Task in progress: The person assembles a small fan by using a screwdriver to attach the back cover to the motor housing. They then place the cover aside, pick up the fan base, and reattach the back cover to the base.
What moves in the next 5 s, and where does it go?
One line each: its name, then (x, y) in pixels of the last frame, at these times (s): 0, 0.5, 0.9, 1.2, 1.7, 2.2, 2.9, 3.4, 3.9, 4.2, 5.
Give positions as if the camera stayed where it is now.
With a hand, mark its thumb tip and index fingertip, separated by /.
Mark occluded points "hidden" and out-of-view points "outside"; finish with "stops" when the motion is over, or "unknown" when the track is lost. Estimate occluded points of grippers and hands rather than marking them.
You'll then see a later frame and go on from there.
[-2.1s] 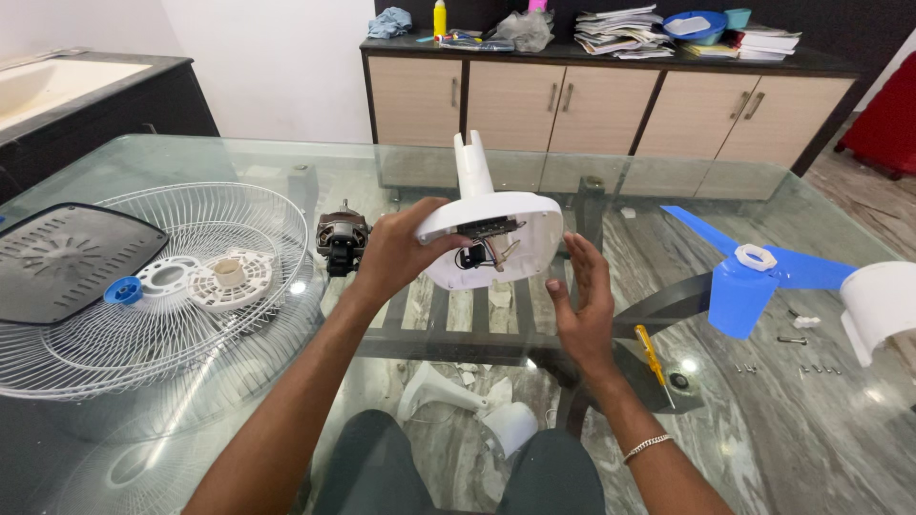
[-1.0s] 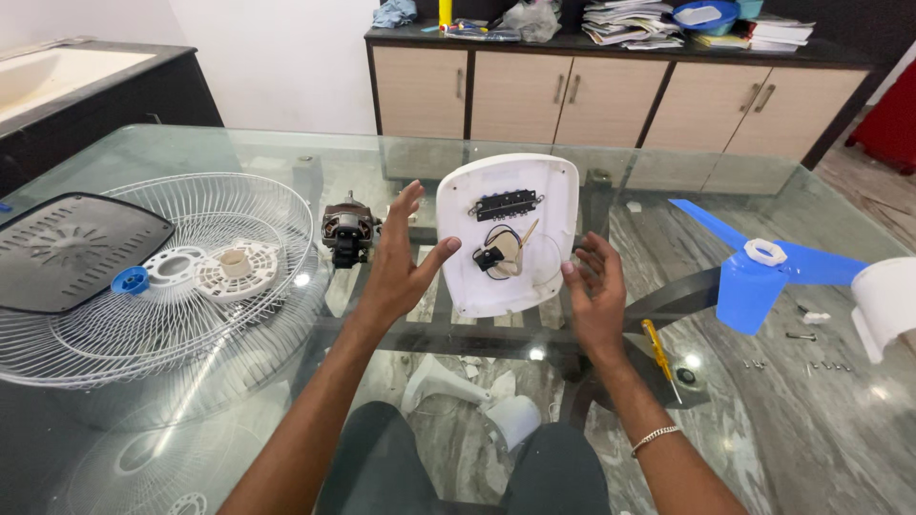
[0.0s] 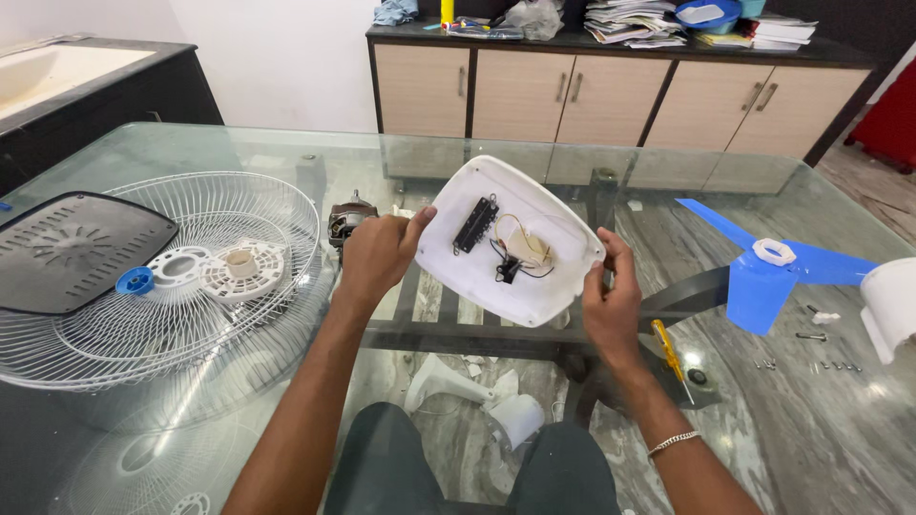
white fan base with stand: (507, 240) (513, 260) (533, 246) (532, 240) (518, 246) (503, 261) (507, 266) (504, 251) stops
left hand: (430, 212)/(411, 245) (463, 210)/(448, 173) (450, 197)/(450, 193) (432, 221)/(447, 215) (426, 237)/(429, 221) (426, 262)/(427, 243) (492, 246)/(472, 203) (536, 261)/(504, 198) (498, 258)/(463, 199) (444, 285)/(419, 236) (414, 303)/(391, 267)
right hand: (595, 262)/(602, 232) (578, 262)/(580, 248) (586, 272)/(586, 252) (560, 293)/(568, 261) (542, 320)/(530, 275) (518, 337)/(505, 301) (598, 264)/(609, 242) (515, 304)/(536, 271) (576, 271)/(592, 255) (631, 257)/(630, 250) (559, 314)/(571, 288)

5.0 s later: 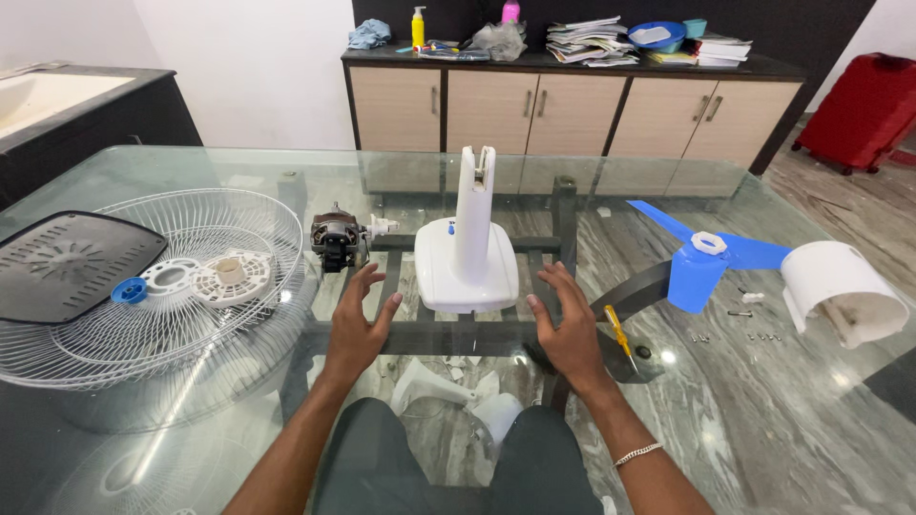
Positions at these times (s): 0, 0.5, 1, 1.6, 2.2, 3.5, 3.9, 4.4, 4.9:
blue three-blade fan propeller: (706, 252) (706, 252) (713, 244) (721, 245) (678, 235) (643, 230) stops
white cylindrical motor cover: (840, 289) (840, 289) (840, 289) (840, 289) (840, 289) (817, 274) (826, 278) (810, 270) (805, 267)
left hand: (398, 297)/(375, 265) (416, 289)/(399, 248) (438, 284)/(428, 244) (437, 283)/(427, 247) (433, 282)/(421, 249) stops
right hand: (532, 299)/(541, 275) (579, 267)/(594, 240) (647, 279)/(686, 246) (671, 281)/(689, 257) (642, 279)/(653, 255) (804, 284)/(842, 262) (825, 304)/(876, 282) (829, 298)/(864, 260) (819, 295)/(855, 257)

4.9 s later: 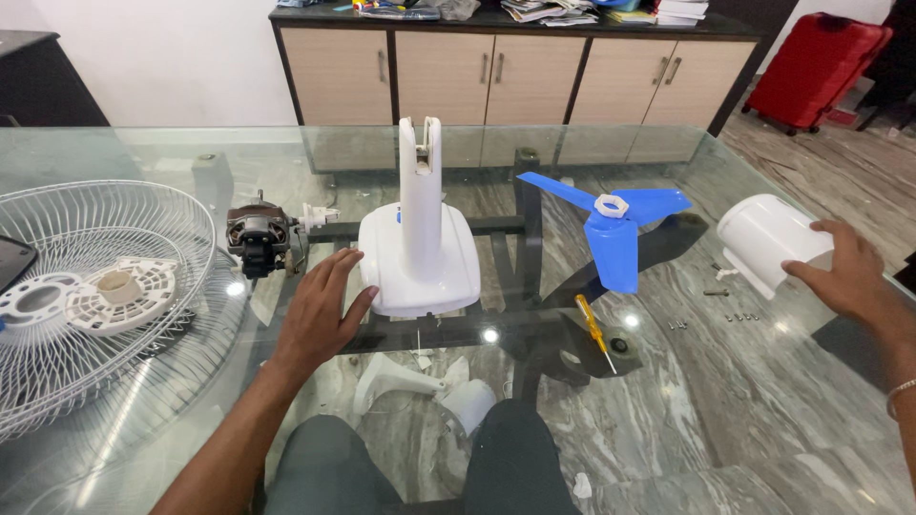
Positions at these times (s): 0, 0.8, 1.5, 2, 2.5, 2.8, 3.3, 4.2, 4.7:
white fan base with stand: (419, 242) (419, 242) (419, 246) (423, 233) (483, 204) (493, 204) (453, 227) (446, 237) (443, 239)
left hand: (373, 290)/(357, 255) (367, 274)/(347, 241) (402, 325)/(363, 265) (404, 307)/(373, 259) (431, 249)/(411, 186) (388, 187)/(362, 138) (373, 220)/(359, 184) (356, 238)/(345, 197) (372, 257)/(345, 212)
right hand: (786, 268)/(821, 226) (532, 244)/(547, 208) (435, 329)/(451, 245) (434, 324)/(459, 229) (520, 262)/(524, 199) (521, 236)/(539, 197) (503, 253)/(502, 232) (488, 257)/(505, 234) (504, 254)/(504, 239)

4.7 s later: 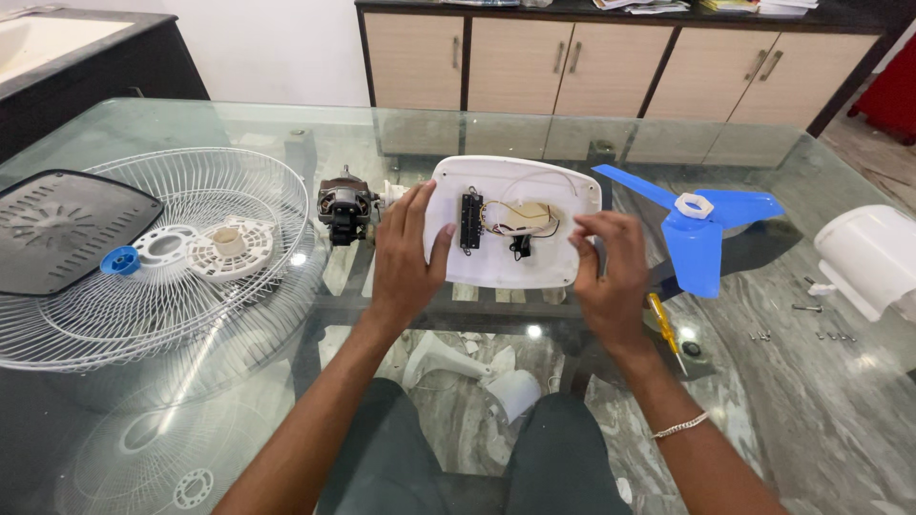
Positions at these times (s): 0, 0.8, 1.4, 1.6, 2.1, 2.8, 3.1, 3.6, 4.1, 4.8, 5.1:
black vented cover plate: (67, 229) (67, 229) (67, 229) (67, 229) (56, 222) (55, 220) (60, 216) (60, 162) (192, 88) (496, 152) (544, 203)
left hand: (449, 228)/(430, 184) (399, 246)/(375, 192) (126, 234)/(78, 188) (54, 246)/(0, 207) (77, 280)/(3, 217) (57, 286)/(30, 252) (41, 271)/(38, 256) outside (87, 147)/(76, 126) (388, 199)/(413, 201) (430, 243)/(455, 244)
right hand: (577, 237)/(580, 222) (500, 234)/(516, 201) (341, 235)/(345, 217) (329, 250)/(336, 233) (327, 248)/(327, 239) (327, 250)/(326, 242) (331, 245)/(325, 246) (340, 239)/(328, 241) (358, 201)/(350, 179) (572, 208)/(584, 167) (568, 241)/(582, 206)

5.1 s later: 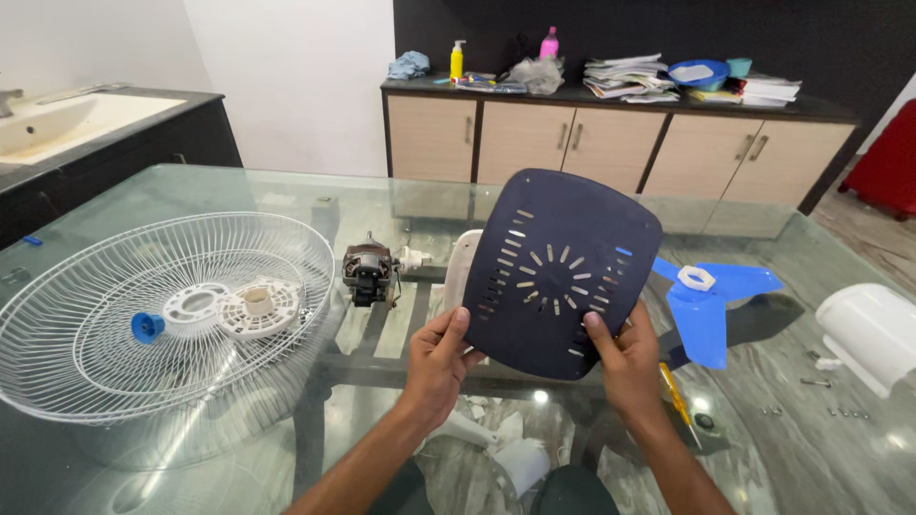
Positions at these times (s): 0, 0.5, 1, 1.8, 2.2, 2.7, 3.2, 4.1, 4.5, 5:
black vented cover plate: (558, 273) (576, 272) (726, 256) (571, 310) (556, 322) (532, 303) (579, 310) (564, 313) (542, 316) (529, 323)
left hand: (459, 314)/(482, 314) (458, 313)/(479, 304) (441, 308)/(431, 275) (428, 298)/(426, 261) (488, 311)/(485, 286) (460, 307)/(457, 295) (429, 294)/(421, 279) (433, 307)/(428, 288) (440, 299)/(430, 296) (445, 305)/(439, 304)
right hand: (590, 315)/(601, 282) (611, 315)/(621, 288) (752, 301)/(766, 282) (641, 318)/(648, 284) (613, 329)/(627, 273) (598, 334)/(621, 305) (654, 320)/(661, 309) (639, 326)/(644, 309) (614, 330)/(625, 312) (606, 336)/(614, 322)

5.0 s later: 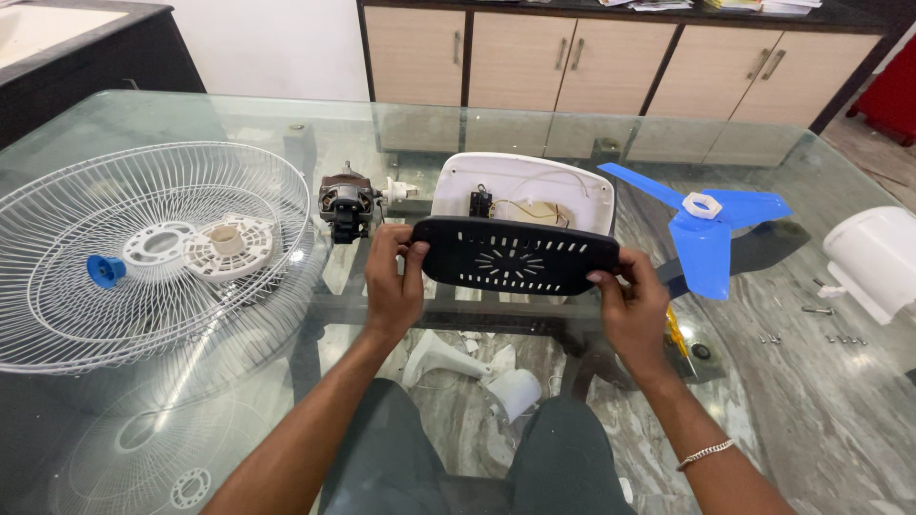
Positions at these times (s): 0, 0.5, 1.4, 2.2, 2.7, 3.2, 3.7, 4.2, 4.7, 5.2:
white fan base with stand: (522, 193) (522, 193) (522, 193) (522, 193) (522, 193) (522, 193) (531, 159) (525, 163) (517, 157) (511, 162)
black vented cover plate: (514, 256) (522, 232) (520, 225) (516, 228) (519, 228) (518, 228) (514, 228) stops
left hand: (424, 239)/(418, 239) (437, 214)/(424, 214) (445, 198)/(433, 198) (439, 203)/(429, 198) (445, 205)/(435, 198) (442, 205)/(433, 198) (431, 205)/(421, 176) (431, 208)/(425, 177) (427, 209)/(418, 180) (439, 209)/(424, 181)
right hand: (596, 268)/(605, 253) (599, 244)/(617, 213) (593, 229)/(610, 223) (597, 229)/(611, 220) (598, 230)/(614, 223) (596, 231)/(615, 210) (591, 234)/(610, 202) (574, 240)/(608, 200) (567, 246)/(592, 209) (570, 248)/(591, 212)

